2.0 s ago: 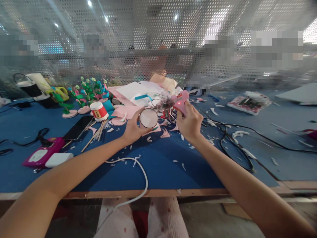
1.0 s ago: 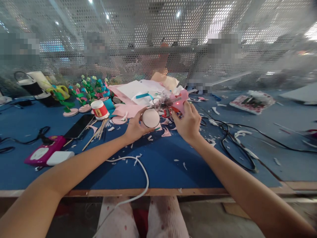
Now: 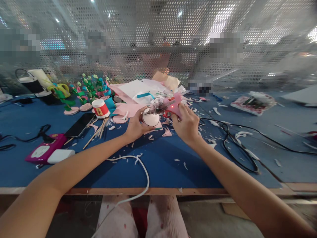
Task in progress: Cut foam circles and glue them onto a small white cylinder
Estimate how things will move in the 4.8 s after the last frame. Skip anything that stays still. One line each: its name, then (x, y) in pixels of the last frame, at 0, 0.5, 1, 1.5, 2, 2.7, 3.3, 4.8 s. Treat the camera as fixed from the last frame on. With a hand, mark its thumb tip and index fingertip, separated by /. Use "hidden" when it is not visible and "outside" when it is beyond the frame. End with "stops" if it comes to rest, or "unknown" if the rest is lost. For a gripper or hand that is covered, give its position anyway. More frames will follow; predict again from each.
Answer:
small white cylinder with dark rim: (151, 117) (150, 116) (149, 115) (147, 114) (147, 113) (145, 113) stops
left hand: (156, 129)/(148, 107) (157, 129)/(147, 107) (156, 128)/(145, 107) (154, 126)/(144, 105) (154, 124)/(144, 104) (152, 122)/(142, 105) (153, 123)/(143, 105) (151, 121)/(140, 105)
right hand: (174, 113)/(172, 103) (167, 113)/(172, 103) (169, 115)/(169, 105) (170, 115)/(169, 106) (171, 114)/(170, 105) (172, 113)/(171, 104) (169, 115)/(169, 105) (175, 110)/(178, 101)

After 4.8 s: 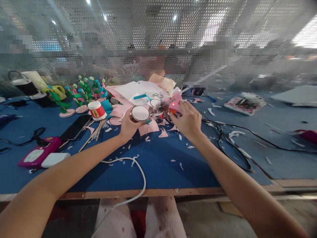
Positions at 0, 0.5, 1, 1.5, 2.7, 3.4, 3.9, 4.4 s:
left hand: (147, 122)/(136, 106) (148, 122)/(137, 107) (149, 123)/(138, 106) (151, 127)/(141, 106) (151, 127)/(142, 106) (149, 123)/(138, 105) stops
right hand: (171, 111)/(173, 102) (172, 112)/(172, 104) (176, 111)/(174, 103) (179, 110)/(177, 101) (179, 110)/(177, 101) (176, 110)/(178, 101) stops

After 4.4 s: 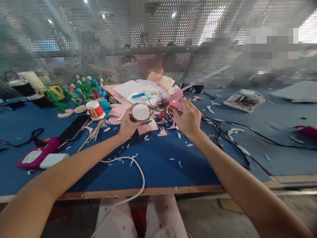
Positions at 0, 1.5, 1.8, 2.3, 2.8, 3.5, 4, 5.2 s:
left hand: (148, 122)/(137, 104) (149, 125)/(139, 105) (148, 123)/(137, 103) (149, 125)/(138, 103) (150, 127)/(142, 105) stops
right hand: (174, 109)/(174, 101) (176, 108)/(177, 99) (176, 108)/(177, 99) (169, 109)/(174, 100) (171, 110)/(169, 102) (170, 109)/(170, 100) stops

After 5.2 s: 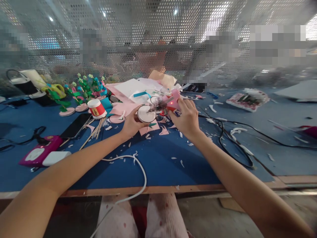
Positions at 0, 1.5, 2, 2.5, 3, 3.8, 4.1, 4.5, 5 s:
small white cylinder with dark rim: (146, 114) (150, 120) (152, 121) (150, 114) (118, 91) (118, 82) (135, 100) (143, 101) (132, 93)
pink hot glue gun: (172, 101) (198, 104) (202, 109) (206, 113) stops
pink foam circle: hidden hidden hidden hidden hidden (138, 103) (158, 114) (152, 123) (168, 106)
left hand: (152, 125)/(144, 105) (153, 130)/(149, 113) (154, 132)/(149, 111) (153, 127)/(146, 106) (126, 91)/(113, 82) (127, 88)/(112, 75) (140, 107)/(131, 94) (144, 109)/(141, 96) (136, 101)/(129, 87)
right hand: (170, 109)/(171, 99) (194, 107)/(196, 108) (189, 101)/(191, 100) (172, 104)/(155, 119) (137, 130)/(132, 123) (143, 105)/(142, 102) (161, 105)/(156, 110) (151, 121)/(150, 113) (169, 102)/(174, 104)

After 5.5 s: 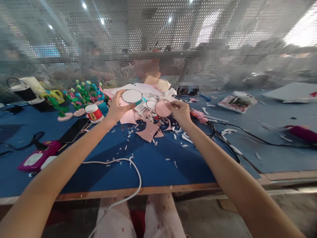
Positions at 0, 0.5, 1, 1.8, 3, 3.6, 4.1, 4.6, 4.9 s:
small white cylinder with dark rim: (132, 97) (143, 119) (140, 119) (145, 122) stops
pink foam circle: (163, 108) (165, 107) (151, 116) (146, 120) stops
left hand: (137, 105)/(127, 90) (147, 129)/(138, 110) (148, 130)/(141, 110) (148, 132)/(143, 111) (149, 131)/(143, 109) (143, 120)/(144, 112) (144, 120)/(142, 115) (144, 120)/(139, 114) (144, 121)/(141, 112)
right hand: (164, 102)/(166, 106) (165, 101)/(168, 105) (153, 109)/(159, 114) (147, 114)/(155, 119) (145, 117)/(152, 115) (145, 117)/(152, 119) (146, 116)/(151, 120) (146, 116)/(154, 122) (147, 114)/(154, 121)

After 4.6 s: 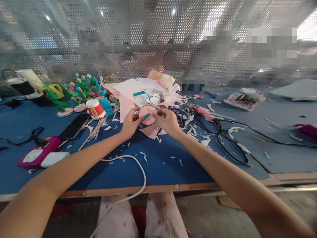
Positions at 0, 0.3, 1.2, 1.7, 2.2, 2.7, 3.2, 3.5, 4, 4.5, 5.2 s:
small white cylinder with dark rim: (148, 116) (149, 117) (150, 116) (150, 116) (150, 116) (154, 110) (157, 107) (156, 107) (150, 116) stops
pink foam circle: (148, 115) (149, 117) (150, 115) (150, 115) (150, 115) (155, 110) (158, 106) (157, 106) (150, 114) stops
left hand: (148, 116)/(142, 110) (148, 117)/(144, 108) (148, 117)/(145, 107) (148, 117)/(146, 108) (148, 117)/(143, 106) (136, 108)/(135, 117) (144, 113)/(143, 116) (146, 115)/(142, 119) (150, 121)/(144, 110) (145, 114)/(142, 111) (146, 117)/(143, 114)
right hand: (150, 112)/(158, 118) (152, 110)/(158, 117) (151, 111)/(160, 118) (152, 110)/(160, 119) (153, 109)/(160, 119) (158, 104)/(163, 115) (160, 100)/(163, 112) (159, 100)/(163, 112) (153, 109)/(161, 118) (148, 113)/(161, 120) (151, 118)/(158, 121)

